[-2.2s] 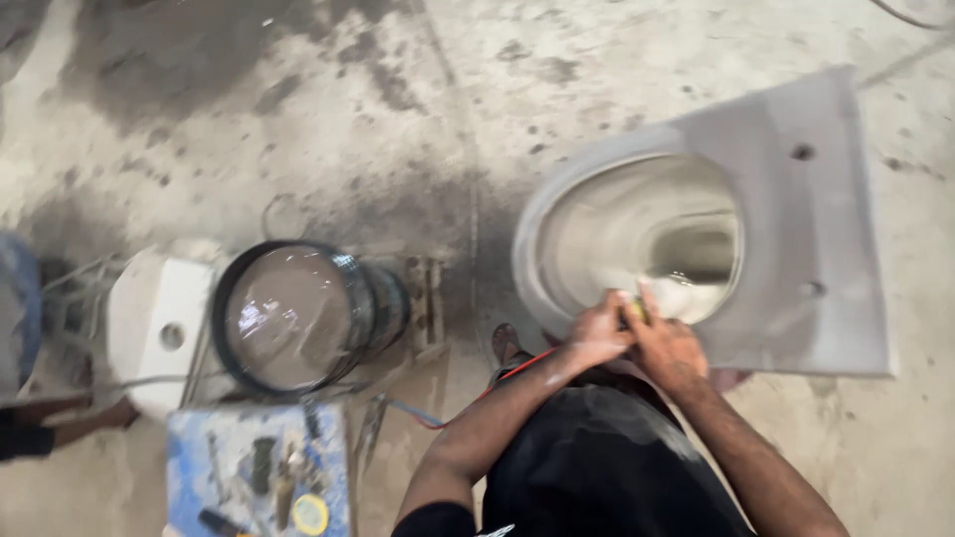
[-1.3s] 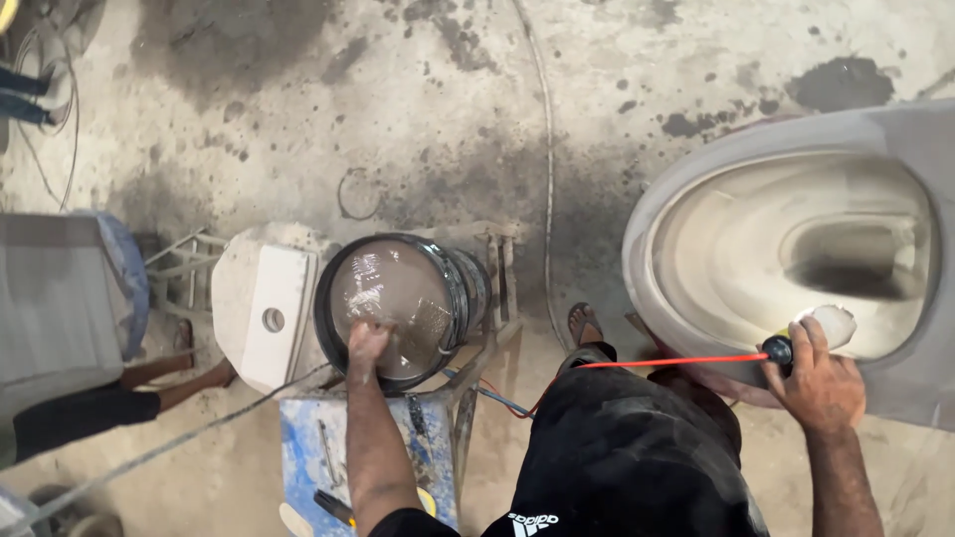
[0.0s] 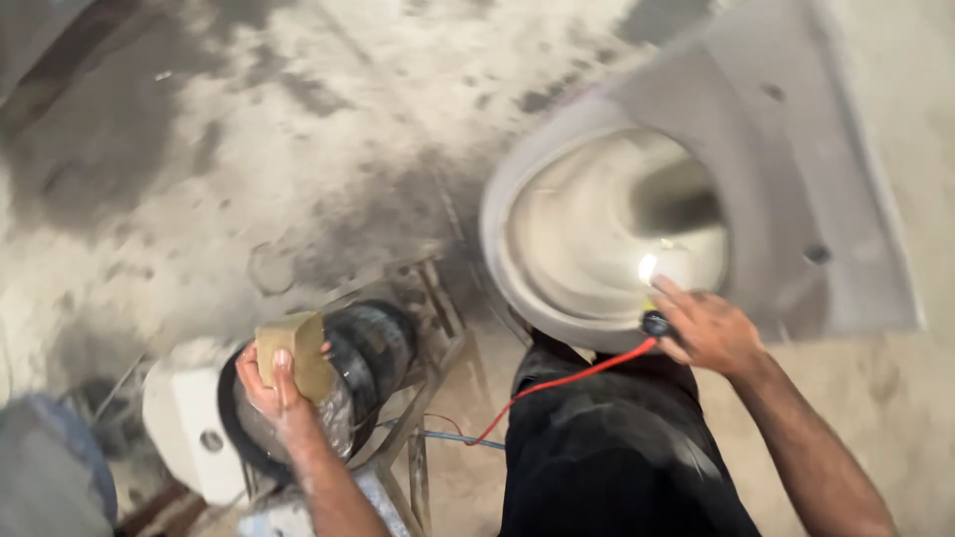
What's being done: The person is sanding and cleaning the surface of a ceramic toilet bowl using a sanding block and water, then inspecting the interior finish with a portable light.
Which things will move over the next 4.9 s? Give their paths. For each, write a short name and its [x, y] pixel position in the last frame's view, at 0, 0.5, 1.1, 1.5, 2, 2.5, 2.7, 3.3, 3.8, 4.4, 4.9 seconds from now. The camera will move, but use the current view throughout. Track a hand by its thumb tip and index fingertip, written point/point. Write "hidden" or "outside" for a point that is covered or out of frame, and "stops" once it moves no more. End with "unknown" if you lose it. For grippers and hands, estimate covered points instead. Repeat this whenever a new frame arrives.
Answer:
portable work light with yellow handle and red cord: [658, 295] [674, 265] [655, 251] [651, 256] [651, 260] [677, 333] [683, 355] [659, 281] [653, 270] [646, 267] [649, 260]
yellow-brown sponge block: [293, 352] [665, 192] [661, 198] [601, 217] [566, 262] [660, 237] [685, 233] [658, 206] [575, 269] [623, 180] [657, 202]
left hand: [288, 348]/[273, 333] [651, 216]/[661, 190] [659, 206]/[661, 192] [629, 231]/[626, 232] [539, 263]/[553, 249] [642, 233]/[634, 214] [665, 231]/[670, 214] [652, 212]/[653, 218] [559, 254]/[568, 249] [636, 199]/[634, 182] [647, 228]/[648, 219]
right hand: [663, 336]/[657, 293] [653, 299]/[666, 264] [635, 290]/[654, 249] [637, 290]/[650, 255] [638, 297]/[649, 266] [690, 352]/[682, 347] [701, 372]/[691, 362] [647, 316]/[666, 292] [636, 303]/[652, 277] [643, 306]/[634, 274] [644, 295]/[638, 265]

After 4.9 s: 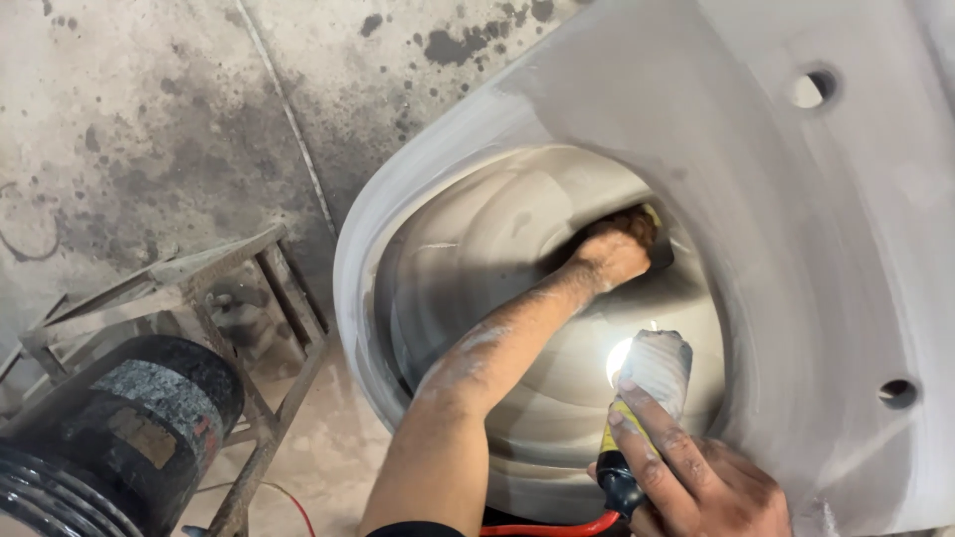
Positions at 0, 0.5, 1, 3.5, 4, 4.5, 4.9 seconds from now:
portable work light with yellow handle and red cord: [642, 403] [645, 402] [637, 403] [637, 374] [642, 375] [646, 383] [648, 372]
yellow-brown sponge block: [642, 221] [536, 262] [497, 289] [140, 496] [646, 177] [656, 199] [615, 194]
left hand: [623, 258]/[626, 243] [543, 298]/[542, 293] [521, 316]/[517, 263] [280, 534]/[285, 448] [645, 216]/[650, 189] [640, 222]/[648, 201] [629, 230]/[633, 218]
right hand: [624, 463]/[623, 416] [626, 462]/[624, 412] [632, 479]/[615, 420] [599, 427]/[620, 381] [590, 426]/[634, 392] [599, 434]/[643, 397] [604, 418]/[639, 384]

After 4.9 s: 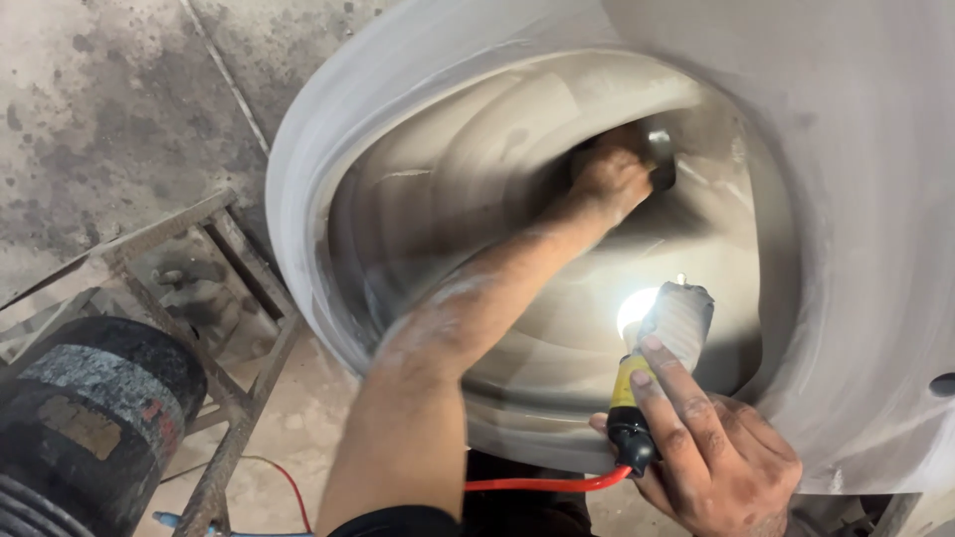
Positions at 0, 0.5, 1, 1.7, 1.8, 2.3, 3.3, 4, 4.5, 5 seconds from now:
portable work light with yellow handle and red cord: [657, 358] [641, 381] [649, 393] [654, 395] [651, 400] [647, 388] [665, 326] [660, 358] [617, 370] [623, 376]
yellow-brown sponge block: [612, 152] [509, 297] [699, 246] [657, 173] [687, 199] [666, 168] hidden hidden [587, 252] [627, 159]
left hand: [627, 193]/[631, 180] [458, 296]/[480, 231] [674, 262]/[700, 216] [647, 212]/[629, 180] [661, 220]/[639, 184] [651, 188]/[653, 187] unknown
right hand: [605, 409]/[647, 372] [603, 429]/[646, 399] [615, 454]/[661, 416] [613, 462]/[665, 420] [617, 464]/[662, 426] [609, 438]/[655, 398] [674, 414]/[648, 358] [636, 426]/[652, 388] [585, 467]/[586, 420] [574, 483]/[602, 437]

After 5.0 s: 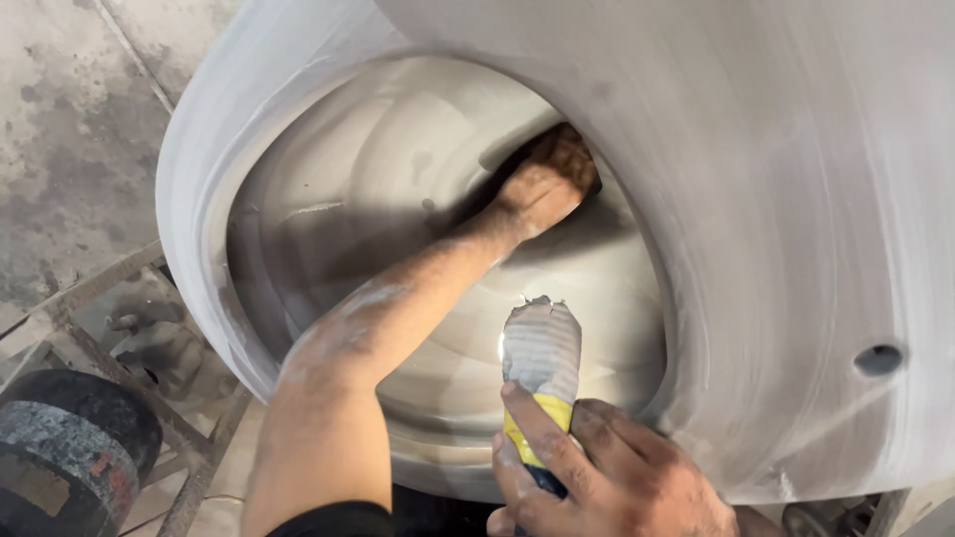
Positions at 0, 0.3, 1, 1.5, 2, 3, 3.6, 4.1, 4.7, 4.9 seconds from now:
portable work light with yellow handle and red cord: [539, 385] [538, 381] [563, 370] [552, 405] [558, 393] [570, 406] [560, 381] [524, 374] [521, 376] [526, 363]
yellow-brown sponge block: [573, 154] [592, 154] [475, 279] [620, 231] [614, 209] [604, 173] [370, 368] outside outside outside
left hand: [569, 183]/[581, 151] [573, 179]/[575, 170] [417, 320]/[447, 276] [605, 240]/[612, 203] [590, 164]/[584, 148] [577, 195]/[578, 194] [302, 402]/[361, 333] outside outside outside
right hand: [488, 506]/[515, 453] [486, 489]/[517, 434] [515, 464]/[540, 409] [563, 449]/[541, 447] [564, 441]/[549, 438] [583, 462]/[561, 447] [551, 465]/[556, 425] [494, 449]/[504, 394] [486, 423]/[502, 381] [492, 431]/[501, 381]

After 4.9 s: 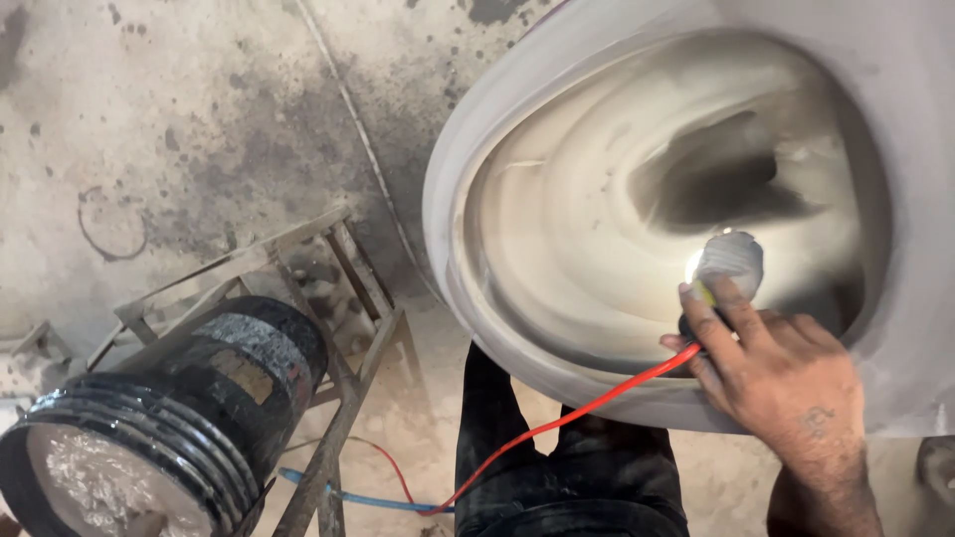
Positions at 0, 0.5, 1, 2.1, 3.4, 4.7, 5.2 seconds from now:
portable work light with yellow handle and red cord: [721, 280] [723, 272] [716, 277] [704, 273] [736, 299] [711, 366] [732, 330]
yellow-brown sponge block: [168, 491] [414, 342] [672, 142] hidden [644, 137] [758, 206] [693, 179]
left hand: [135, 532]/[121, 507] [465, 401]/[464, 323] [686, 172]/[700, 144] [693, 189]/[697, 179] [631, 186]/[644, 153] [741, 224]/[734, 195] [706, 200]/[711, 202]
right hand: [675, 343]/[695, 295] [679, 343]/[693, 290] [677, 359]/[687, 303] [685, 362]/[682, 305] [711, 374]/[735, 327] [741, 413]/[737, 406] [745, 405]/[757, 364]

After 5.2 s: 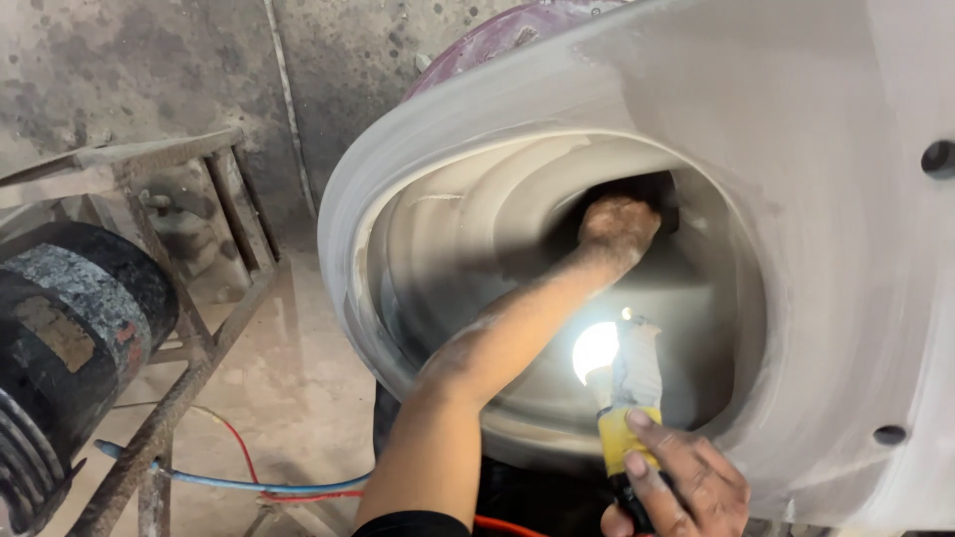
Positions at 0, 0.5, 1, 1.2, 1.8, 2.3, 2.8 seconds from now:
portable work light with yellow handle and red cord: [625, 400] [640, 361] [644, 387] [644, 360] [637, 289] [633, 238] [624, 393]
yellow-brown sponge block: [634, 206] [460, 323] [130, 457] outside outside outside hidden
left hand: [641, 230]/[646, 232] [462, 319]/[460, 301] [131, 504]/[80, 482] outside outside outside outside
right hand: [619, 479]/[639, 446] [606, 430]/[639, 392] [587, 399]/[619, 368] [600, 374]/[624, 333] unknown

